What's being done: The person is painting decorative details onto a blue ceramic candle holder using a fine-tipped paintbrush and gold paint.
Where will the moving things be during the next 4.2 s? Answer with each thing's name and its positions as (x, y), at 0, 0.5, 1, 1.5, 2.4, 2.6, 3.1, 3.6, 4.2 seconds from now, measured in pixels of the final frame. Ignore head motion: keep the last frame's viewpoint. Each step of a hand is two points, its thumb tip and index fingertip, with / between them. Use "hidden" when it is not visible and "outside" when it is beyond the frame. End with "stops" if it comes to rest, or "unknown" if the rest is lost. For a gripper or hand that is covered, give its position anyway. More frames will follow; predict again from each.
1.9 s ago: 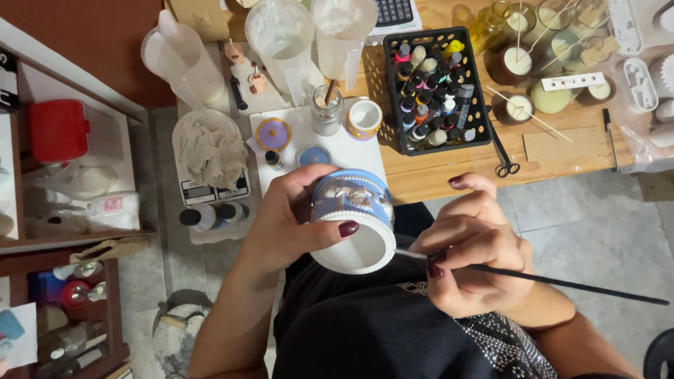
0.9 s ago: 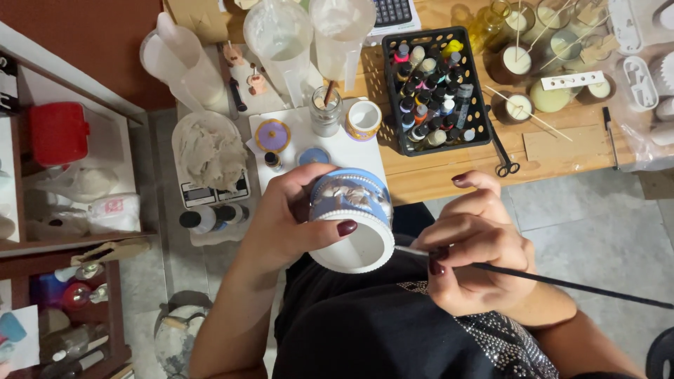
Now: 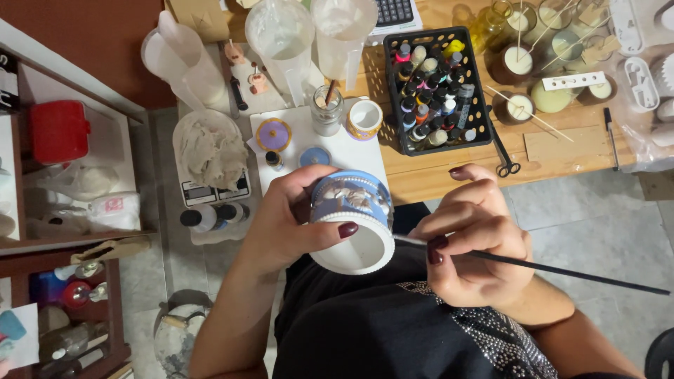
blue and white ceramic candle holder: (352, 221) (349, 213) (349, 214) (348, 213) (301, 204) (303, 200) (305, 202) (341, 212) (358, 237)
long black fine-tipped paintbrush: (531, 264) (538, 267) (513, 269) (516, 271) (353, 192) (348, 196) (364, 184) (542, 247) (566, 306)
left hand: (343, 234)/(351, 185) (332, 207)/(341, 175) (333, 211)/(339, 175) (334, 211)/(335, 172) (285, 202)/(285, 177) (289, 199)/(287, 176) (289, 200)/(290, 175) (323, 211)/(324, 170) (350, 252)/(349, 187)
right hand: (426, 244)/(446, 240) (450, 249)/(470, 239) (427, 238)/(445, 237) (427, 238)/(445, 237) (342, 199)/(342, 192) (340, 198)/(338, 190) (347, 195)/(344, 187) (479, 238)/(491, 225) (472, 285)/(480, 275)

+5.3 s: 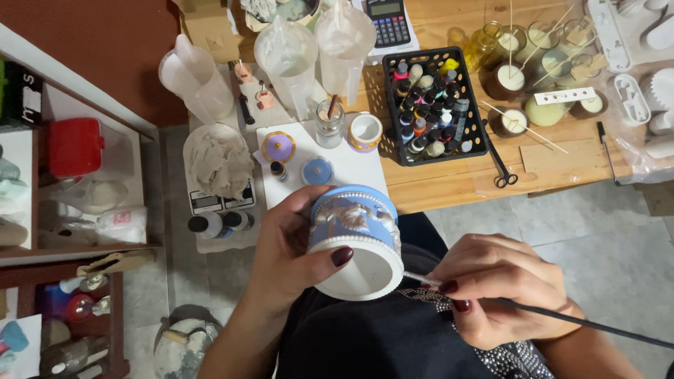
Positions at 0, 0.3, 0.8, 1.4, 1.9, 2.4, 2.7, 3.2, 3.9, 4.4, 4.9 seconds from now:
long black fine-tipped paintbrush: (538, 311) (537, 312) (537, 313) (536, 315) (536, 314) (537, 311) (537, 307) (540, 300) (511, 324) stops
left hand: (346, 255)/(342, 196) (344, 254)/(338, 194) (343, 254)/(334, 192) (343, 252)/(335, 190) (341, 253)/(333, 188) (341, 254)/(336, 190) (344, 256)/(339, 192) (347, 258)/(346, 197) (333, 221)/(345, 186) stops
right hand: (451, 294)/(458, 284) (452, 294)/(456, 282) (449, 293)/(454, 284) (448, 295)/(452, 287) (446, 298)/(448, 286) (449, 295)/(453, 284) (452, 291)/(456, 280) (455, 286)/(462, 275) (435, 292)/(453, 283) stops

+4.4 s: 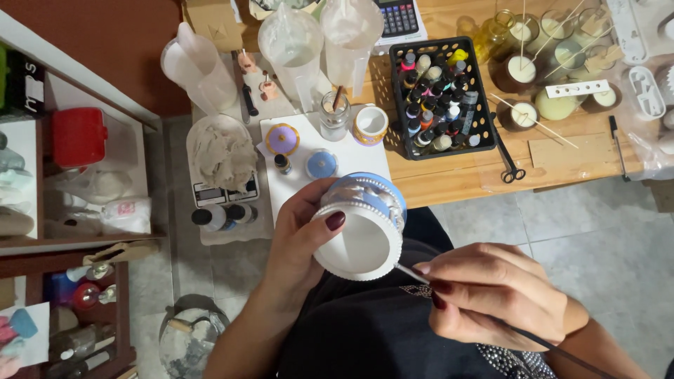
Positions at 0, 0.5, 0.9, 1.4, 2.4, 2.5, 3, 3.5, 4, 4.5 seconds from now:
blue and white ceramic candle holder: (359, 226) (360, 226) (359, 226) (360, 226) (358, 228) (359, 227) (369, 202) (366, 231) (279, 218) (287, 207)
long black fine-tipped paintbrush: (510, 326) (514, 325) (514, 324) (506, 331) (533, 304) (545, 300) (444, 197) (431, 202) (394, 189) (348, 215)
left hand: (335, 218)/(346, 182) (337, 219)/(349, 182) (338, 218)/(349, 180) (338, 218)/(349, 181) (336, 223)/(347, 185) (338, 226)/(346, 181) (364, 249)/(339, 166) (367, 265)/(349, 200) (302, 248)/(245, 207) (302, 232)/(260, 201)
right hand: (432, 289)/(451, 281) (435, 288)/(454, 284) (430, 293)/(450, 286) (428, 296)/(447, 289) (442, 271)/(463, 260) (469, 270)/(485, 260) (401, 243)/(402, 149) (400, 244)/(396, 181) (381, 198)/(374, 198) (341, 218)/(337, 211)

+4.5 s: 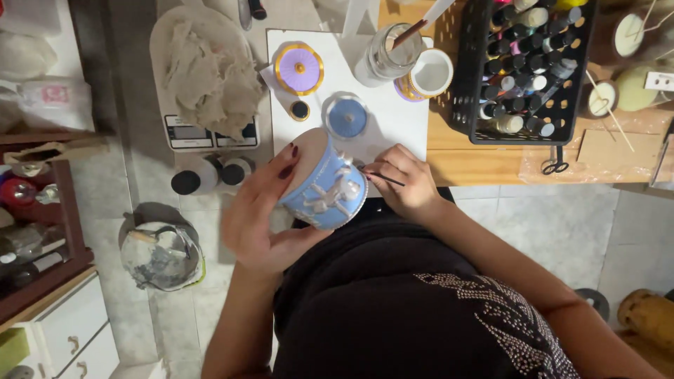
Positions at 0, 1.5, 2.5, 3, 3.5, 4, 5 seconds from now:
blue and white ceramic candle holder: (321, 181) outside outside outside outside (526, 371) (310, 172)
long black fine-tipped paintbrush: (380, 176) outside outside outside outside outside (384, 153)
left hand: (337, 217)/(284, 169) outside outside outside outside outside (289, 184)/(292, 158)
right hand: (369, 177)/(367, 170) outside outside outside outside outside (377, 159)/(373, 153)

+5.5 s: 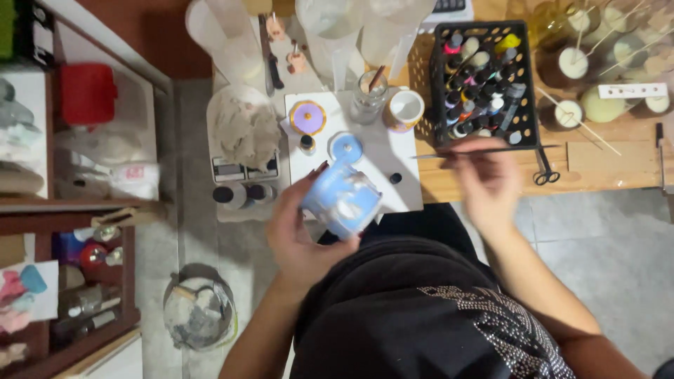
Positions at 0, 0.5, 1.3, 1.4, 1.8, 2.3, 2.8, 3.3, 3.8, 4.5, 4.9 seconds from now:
blue and white ceramic candle holder: (341, 200) (407, 201) (417, 223) (417, 224) (412, 227) (403, 231) stops
long black fine-tipped paintbrush: (479, 151) (608, 320) (621, 328) (620, 323) (613, 323) (615, 298) (615, 299) (614, 307) (612, 312) stops
left hand: (357, 229)/(314, 177) (396, 233)/(395, 235) (400, 254)/(414, 260) (399, 256)/(414, 262) (395, 258)/(410, 262) (387, 264)/(401, 264) (386, 264)/(403, 266) (391, 262)/(406, 265) stops
right hand: (458, 157)/(460, 149) (523, 285)/(557, 281) (526, 288)/(559, 283) (526, 284)/(558, 279) (520, 284)/(550, 278) (528, 275)/(553, 268) (527, 272)/(546, 266) (525, 277)/(551, 270) (520, 277)/(546, 273) (515, 282)/(539, 275) (514, 286)/(535, 279)

